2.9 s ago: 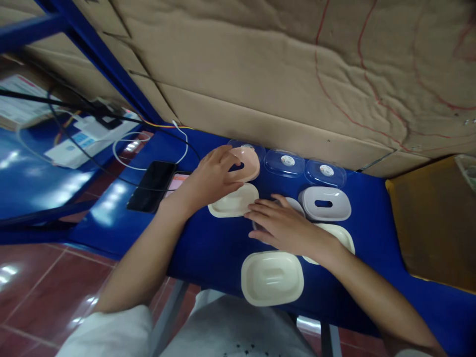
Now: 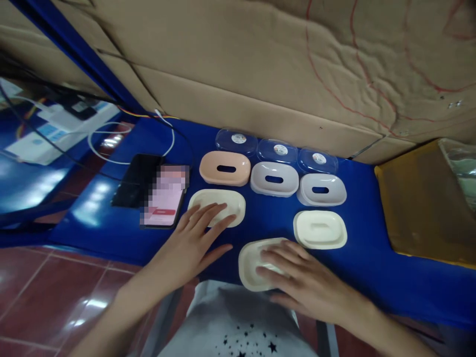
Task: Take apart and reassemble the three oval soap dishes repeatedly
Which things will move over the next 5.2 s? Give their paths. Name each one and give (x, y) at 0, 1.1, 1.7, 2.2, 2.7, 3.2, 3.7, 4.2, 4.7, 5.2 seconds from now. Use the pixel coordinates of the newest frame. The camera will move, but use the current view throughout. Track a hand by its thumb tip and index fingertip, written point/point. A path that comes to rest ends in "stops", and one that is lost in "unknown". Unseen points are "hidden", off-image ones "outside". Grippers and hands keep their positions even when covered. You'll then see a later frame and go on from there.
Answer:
peach slotted soap dish insert: (225, 169) (225, 169) (225, 169) (225, 169) (220, 186) (214, 206) (215, 211) (215, 212) (217, 202) (219, 201)
cream oval soap dish base: (217, 208) (213, 212) (215, 212) (220, 190) stops
cream oval soap dish base: (266, 264) (268, 219) stops
left hand: (231, 242)/(238, 218) (245, 232)/(248, 219) (229, 227)/(234, 202) (230, 196)/(242, 172) unknown
right hand: (273, 288)/(260, 267) (299, 247)/(298, 225) (300, 233)/(298, 217) (290, 233)/(283, 223) (295, 233)/(288, 224) (285, 243)/(274, 232) (286, 243)/(275, 231) stops

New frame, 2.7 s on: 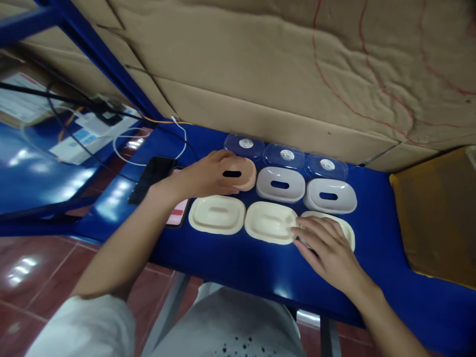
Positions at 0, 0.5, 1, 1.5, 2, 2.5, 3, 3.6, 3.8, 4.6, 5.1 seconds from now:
peach slotted soap dish insert: (226, 190) (218, 209) (220, 214) (220, 215) (222, 205) (224, 204) (224, 193) (224, 193) (224, 193) (227, 195) (228, 196)
clear soap dish lid with sticker: (244, 147) (244, 147) (244, 147) (244, 147) (244, 147) (244, 147) (245, 147) (238, 150) (236, 160) (228, 192) (228, 193)
right hand: (299, 241)/(292, 232) (288, 252)/(277, 239) (289, 251)/(278, 238) (290, 250)/(280, 234) (289, 251)/(280, 234) (288, 252)/(280, 235) (291, 249)/(283, 233) (294, 246)/(285, 231) (286, 243)/(276, 224) (241, 208)/(233, 182) (243, 213)/(232, 186)

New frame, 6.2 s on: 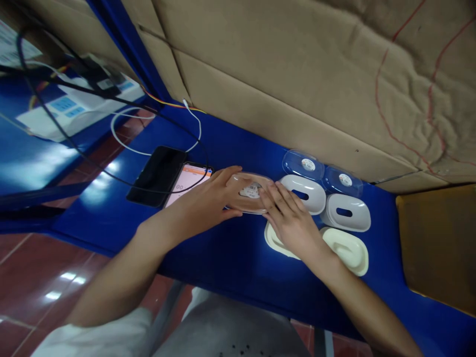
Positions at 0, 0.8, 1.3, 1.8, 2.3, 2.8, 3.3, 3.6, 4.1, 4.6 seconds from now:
peach slotted soap dish insert: (248, 193) (259, 147) stops
lavender slotted soap dish insert: (303, 194) (303, 194) (303, 194) (303, 194) (302, 194) (296, 207) (294, 214) (297, 218) (293, 215) (290, 212)
cream oval soap dish base: (286, 241) (286, 241) (286, 241) (286, 241) (288, 228) (295, 230) (296, 235) (296, 218) (293, 215) (289, 211)
clear soap dish lid with sticker: (249, 190) (259, 143) (257, 140) stops
left hand: (236, 208)/(254, 181) (255, 162)/(263, 140) (206, 204)/(206, 187) (271, 234)/(278, 203) (275, 241)/(290, 212) (277, 227)/(291, 216) (278, 232)/(294, 198) (281, 235)/(300, 202) (276, 230)/(297, 199) (272, 225)/(290, 197)
right hand: (267, 215)/(259, 189) (308, 220)/(299, 198) (310, 223)/(300, 200) (312, 217)/(303, 197) (311, 210)/(299, 205) (308, 225)/(296, 221) (310, 237)/(311, 190) (307, 243)/(303, 195) (304, 240)/(295, 193) (306, 193)/(306, 169)

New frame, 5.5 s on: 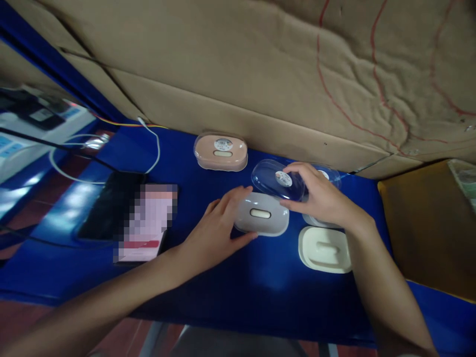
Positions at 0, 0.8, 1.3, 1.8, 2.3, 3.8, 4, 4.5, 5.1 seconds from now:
lavender slotted soap dish insert: (261, 214) (260, 212) (259, 212) (262, 215) (263, 215) (266, 172) stops
cream oval soap dish base: (326, 250) (326, 250) (326, 250) (326, 250) (326, 250) (326, 250) (326, 250) (310, 249) (275, 237)
clear soap dish lid with sticker: (279, 180) (262, 208) (262, 209) (266, 212) (269, 209) (268, 169) stops
left hand: (253, 232)/(253, 190) (250, 227)/(253, 187) (250, 228)/(258, 193) (251, 231)/(256, 192) (251, 231)/(255, 189) (250, 226)/(256, 193) (251, 229)/(261, 199) (255, 241)/(270, 219) (254, 249)/(273, 236)
right hand: (281, 201)/(279, 175) (272, 232)/(257, 198) (270, 231)/(254, 199) (274, 236)/(262, 202) (278, 235)/(267, 200) (278, 188)/(271, 167) (284, 198)/(276, 171) (288, 239)/(279, 231) (322, 221)/(308, 194)

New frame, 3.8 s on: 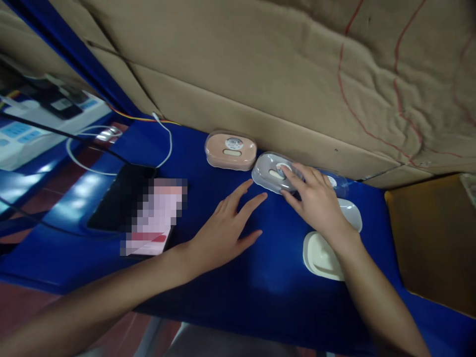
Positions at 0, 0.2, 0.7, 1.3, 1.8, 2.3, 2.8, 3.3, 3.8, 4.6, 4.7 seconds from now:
lavender slotted soap dish insert: (344, 215) (344, 215) (344, 215) (332, 215) (311, 213) (285, 231) (278, 230) (279, 233) (278, 227) (275, 224) (275, 224)
cream oval soap dish base: (327, 256) (327, 256) (318, 255) (282, 241) (279, 239) (268, 244) (278, 230) (278, 232) (277, 226) hidden hidden
clear soap dish lid with sticker: (331, 183) (331, 183) (331, 183) (331, 183) (331, 183) (331, 183) (331, 183) (331, 183) (329, 198) (278, 221) (277, 221)
left hand: (257, 226)/(267, 194) (258, 230)/(270, 200) (261, 242)/(277, 221) (260, 250)/(280, 239) (260, 250)/(275, 219) (262, 243)/(272, 199) (262, 244)/(275, 205) (262, 249)/(272, 208) (255, 239)/(269, 206) (262, 239)/(270, 197) (262, 239)/(270, 197)
right hand: (287, 191)/(281, 169) (293, 201)/(287, 173) (295, 242)/(285, 234) (328, 227)/(315, 199) (308, 230)/(300, 194) (287, 253)/(273, 210) (280, 253)/(267, 215) (302, 223)/(291, 193) (320, 215)/(317, 180) (278, 247)/(265, 199) (276, 246)/(263, 198)

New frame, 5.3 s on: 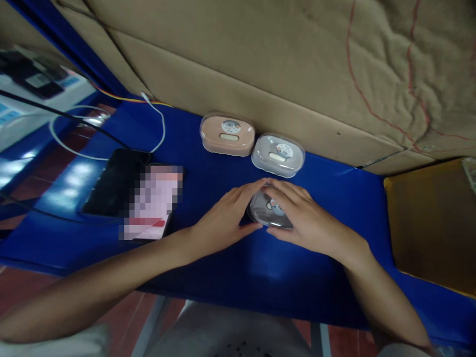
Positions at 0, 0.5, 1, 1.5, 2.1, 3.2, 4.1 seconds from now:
peach slotted soap dish insert: (228, 136) (228, 136) (228, 136) (228, 136) (229, 139) (251, 188) (250, 190)
lavender slotted soap dish insert: (271, 207) (311, 197) (329, 175) (359, 183) stops
clear soap dish lid with sticker: (229, 131) (229, 131) (229, 131) (229, 131) (230, 133) (243, 154) (256, 151)
clear soap dish lid with sticker: (273, 204) (313, 193) (331, 170) (362, 179) stops
left hand: (259, 222)/(269, 180) (257, 221)/(270, 188) (257, 221)/(269, 195) (254, 208)/(264, 184) (242, 159)/(240, 134) (250, 172)/(244, 143) (248, 211)/(256, 180)
right hand: (270, 226)/(258, 191) (313, 212)/(300, 181) (326, 185)/(321, 157) (282, 181)/(281, 167) (276, 184)/(272, 162) (265, 201)/(256, 196) (261, 204)/(253, 194)

